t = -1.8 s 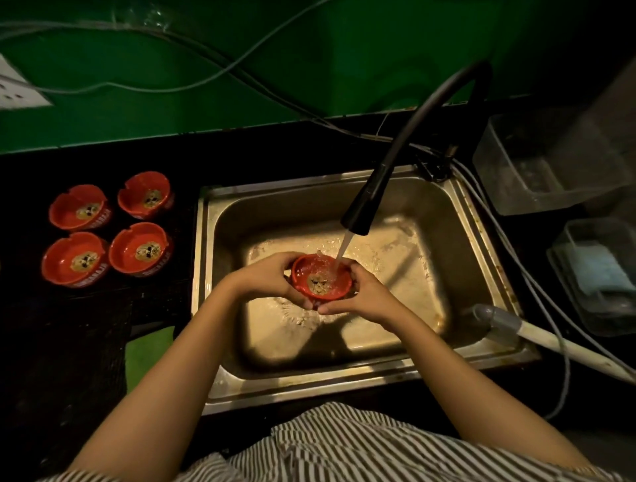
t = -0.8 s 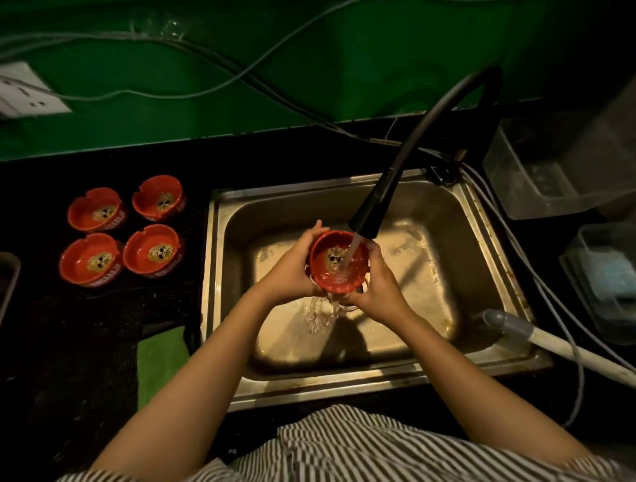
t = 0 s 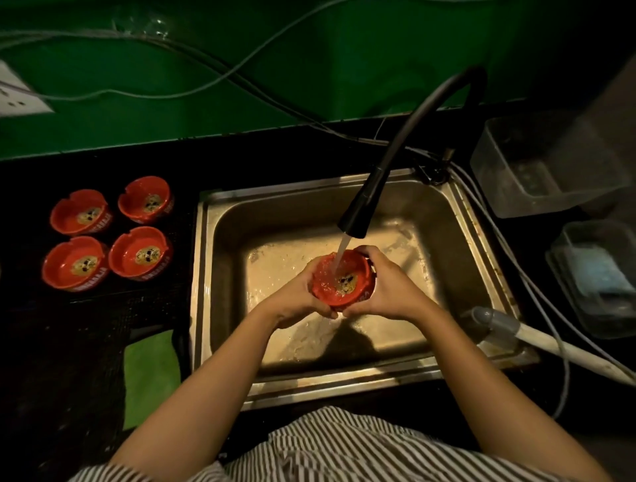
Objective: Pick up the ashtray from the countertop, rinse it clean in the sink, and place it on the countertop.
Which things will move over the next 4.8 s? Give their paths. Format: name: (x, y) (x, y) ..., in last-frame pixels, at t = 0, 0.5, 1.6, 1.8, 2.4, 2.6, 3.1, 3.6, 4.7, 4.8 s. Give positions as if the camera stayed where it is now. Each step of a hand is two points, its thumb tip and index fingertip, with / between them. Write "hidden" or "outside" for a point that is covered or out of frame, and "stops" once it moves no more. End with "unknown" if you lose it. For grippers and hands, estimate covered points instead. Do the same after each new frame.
red ashtray: (341, 278) (329, 256) (338, 262) (331, 258) (328, 279) (333, 279) (330, 284) (333, 278) (332, 286) (332, 283)
left hand: (332, 322)/(339, 264) (326, 284)/(318, 221) (341, 300)/(331, 240) (331, 292)/(321, 227) (319, 279)/(323, 269) (316, 258)/(337, 284) (331, 267)/(327, 259) (333, 314)/(325, 254) stops
right hand: (339, 314)/(352, 250) (318, 286)/(348, 233) (337, 287)/(350, 235) (328, 289)/(351, 234) (327, 304)/(328, 256) (332, 280)/(334, 249) (343, 272)/(337, 269) (328, 285)/(345, 250) (327, 322)/(342, 260) (323, 320)/(344, 258)

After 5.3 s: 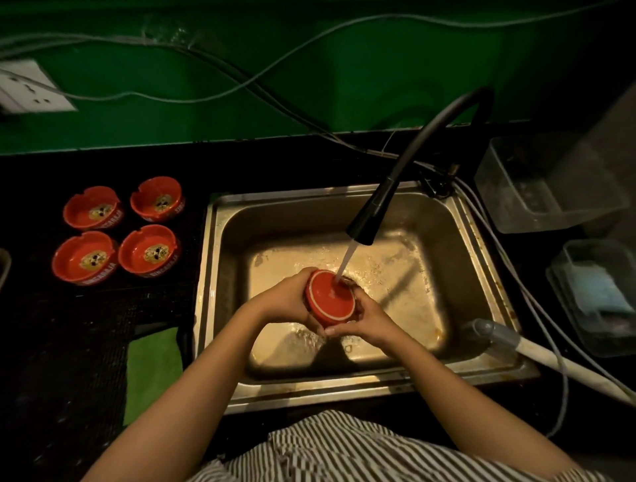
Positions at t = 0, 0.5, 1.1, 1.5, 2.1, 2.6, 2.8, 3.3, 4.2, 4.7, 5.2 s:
red ashtray: (331, 297) (336, 289) (312, 299) (274, 319) (94, 319) (59, 329) (65, 324) hidden hidden hidden hidden
red ashtray: hidden hidden hidden outside outside outside outside outside outside outside (424, 110)
left hand: (322, 332)/(326, 271) (335, 325)/(327, 267) (301, 329)/(306, 260) (269, 347)/(272, 278) (138, 330)/(90, 293) (102, 339)/(42, 301) (112, 328)/(55, 290) (283, 193)/(264, 120) (431, 43)/outside (431, 47)/outside (411, 171)/(404, 80)
right hand: (324, 338)/(337, 288) (334, 325)/(342, 266) (298, 337)/(322, 276) (276, 363)/(292, 300) (238, 311)/(264, 292) (241, 310)/(259, 297) (255, 295)/(271, 282) (335, 155)/(348, 122) outside outside (402, 136)/(472, 65)

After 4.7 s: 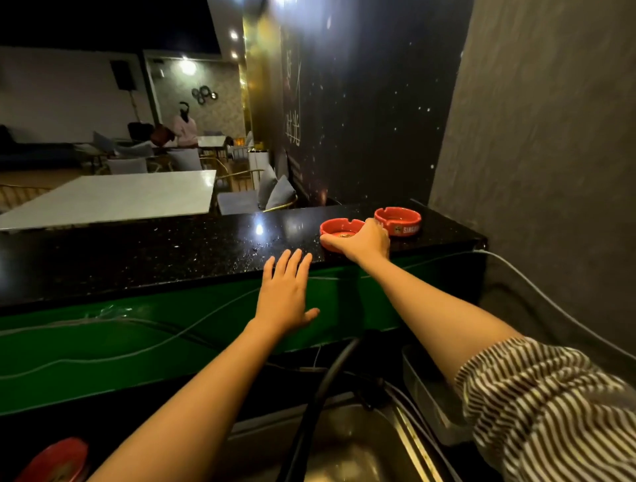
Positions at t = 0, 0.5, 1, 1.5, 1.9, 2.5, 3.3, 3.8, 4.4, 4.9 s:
red ashtray: (342, 234) (324, 357) outside outside outside outside outside outside outside outside
left hand: (322, 306)/(308, 249) (303, 450)/(290, 359) outside outside outside outside outside outside outside outside
right hand: (321, 235)/(363, 227) (284, 429)/(337, 344) outside outside outside outside outside outside outside outside

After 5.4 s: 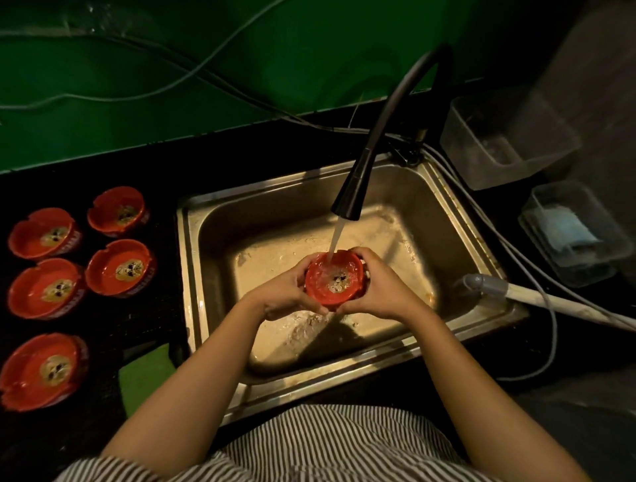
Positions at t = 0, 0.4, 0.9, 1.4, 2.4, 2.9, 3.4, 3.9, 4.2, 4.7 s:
red ashtray: (335, 278) (337, 263) (318, 271) (328, 276) (325, 272) (324, 280) (328, 269) (309, 286) (282, 281) (171, 301)
left hand: (321, 318)/(333, 260) (340, 298)/(329, 233) (308, 297)/(316, 244) (311, 256)/(329, 287) (322, 306)/(319, 246) (310, 312)/(320, 269) (330, 308)/(320, 247) (301, 321)/(304, 253) (286, 317)/(270, 244) (207, 313)/(149, 284)
right hand: (334, 311)/(344, 252) (331, 294)/(352, 236) (317, 312)/(330, 261) (331, 280)/(337, 257) (317, 312)/(342, 250) (326, 319)/(328, 271) (322, 305)/(338, 242) (307, 328)/(316, 277) (291, 321)/(287, 279) (265, 318)/(281, 289)

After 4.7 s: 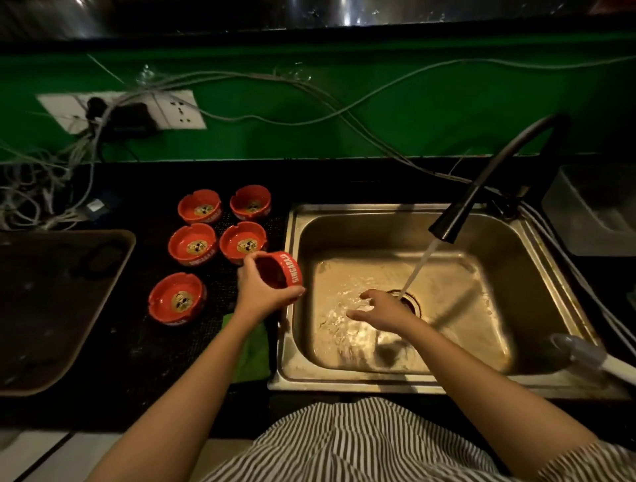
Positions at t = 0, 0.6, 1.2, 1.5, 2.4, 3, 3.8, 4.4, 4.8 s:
red ashtray: (279, 271) (246, 280) stops
red ashtray: hidden hidden hidden hidden outside outside outside (505, 183) (428, 285)
green cloth: (249, 351) (249, 351) (225, 394) (226, 396) hidden hidden hidden (267, 343) (267, 343)
left hand: (302, 290)/(266, 255) (261, 292)/(227, 258) (223, 334)/(232, 303) (227, 344)/(227, 312) (486, 129)/(489, 76) (530, 72)/(545, 11) (543, 72)/(551, 3) (440, 239)/(433, 169) (401, 325)/(397, 264)
right hand: (345, 311)/(360, 295) (254, 392)/(243, 354) (253, 428)/(239, 412) (239, 440)/(237, 407) (533, 103)/(550, 71) outside outside (456, 236)/(506, 158) (404, 326)/(423, 270)

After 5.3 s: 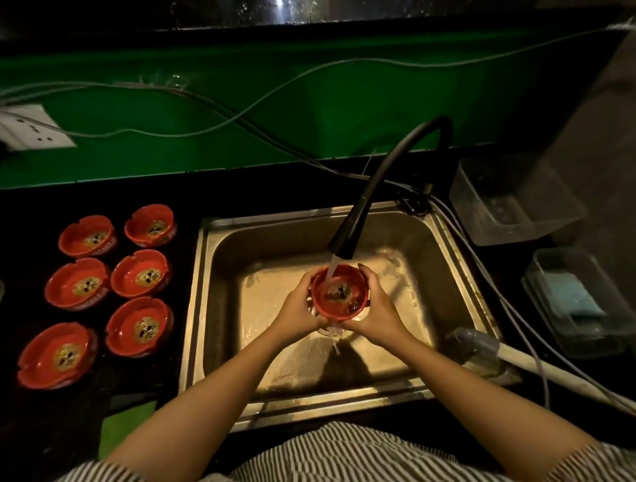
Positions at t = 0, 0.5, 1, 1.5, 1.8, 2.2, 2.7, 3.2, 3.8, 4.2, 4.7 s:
red ashtray: (339, 291) (312, 293) (332, 291) (318, 278) (307, 295) (332, 302) (334, 283) (318, 297) (334, 291) (326, 284) (321, 299)
left hand: (344, 325)/(329, 272) (302, 326)/(301, 270) (334, 334)/(327, 279) (315, 310)/(308, 250) (298, 329)/(296, 273) (326, 343)/(327, 292) (338, 319)/(323, 261) (313, 330)/(309, 277) (331, 335)/(327, 275) (323, 320)/(317, 258) (310, 332)/(316, 286)
right hand: (326, 324)/(355, 268) (302, 329)/(322, 282) (325, 326)/(340, 267) (305, 312)/(334, 262) (300, 333)/(317, 286) (331, 336)/(343, 280) (328, 314)/(346, 262) (318, 338)/(327, 285) (336, 326)/(342, 265) (318, 318)/(342, 265) (322, 337)/(332, 291)

